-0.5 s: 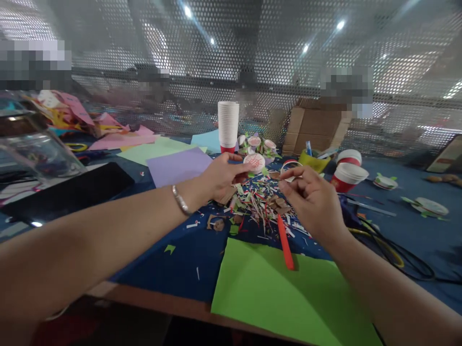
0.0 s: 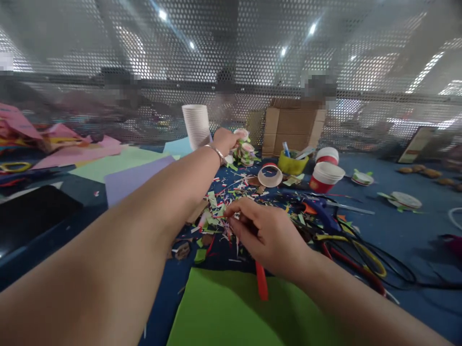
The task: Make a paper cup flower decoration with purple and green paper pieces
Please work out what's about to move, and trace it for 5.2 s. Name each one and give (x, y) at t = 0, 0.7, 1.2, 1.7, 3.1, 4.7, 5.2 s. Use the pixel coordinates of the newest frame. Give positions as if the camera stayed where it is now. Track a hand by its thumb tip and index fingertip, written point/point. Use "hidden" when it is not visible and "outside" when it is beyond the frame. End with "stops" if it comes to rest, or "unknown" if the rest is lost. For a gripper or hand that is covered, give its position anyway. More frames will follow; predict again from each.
pink paper cup flower with green pieces: (240, 135) (228, 149) stops
bright green paper sheet: (249, 312) (249, 312) (249, 312) (249, 312) (249, 312) (254, 294) (149, 139)
left hand: (244, 129)/(239, 132) (250, 193)/(256, 189) (237, 207)/(235, 215) (237, 228)/(229, 225) (210, 213)/(211, 205) (195, 241)/(208, 236) (150, 153)/(152, 152)
right hand: (234, 221)/(226, 219) (242, 194)/(239, 197) (229, 205)/(228, 193) (227, 207)/(220, 197) (228, 208)/(218, 202) unknown

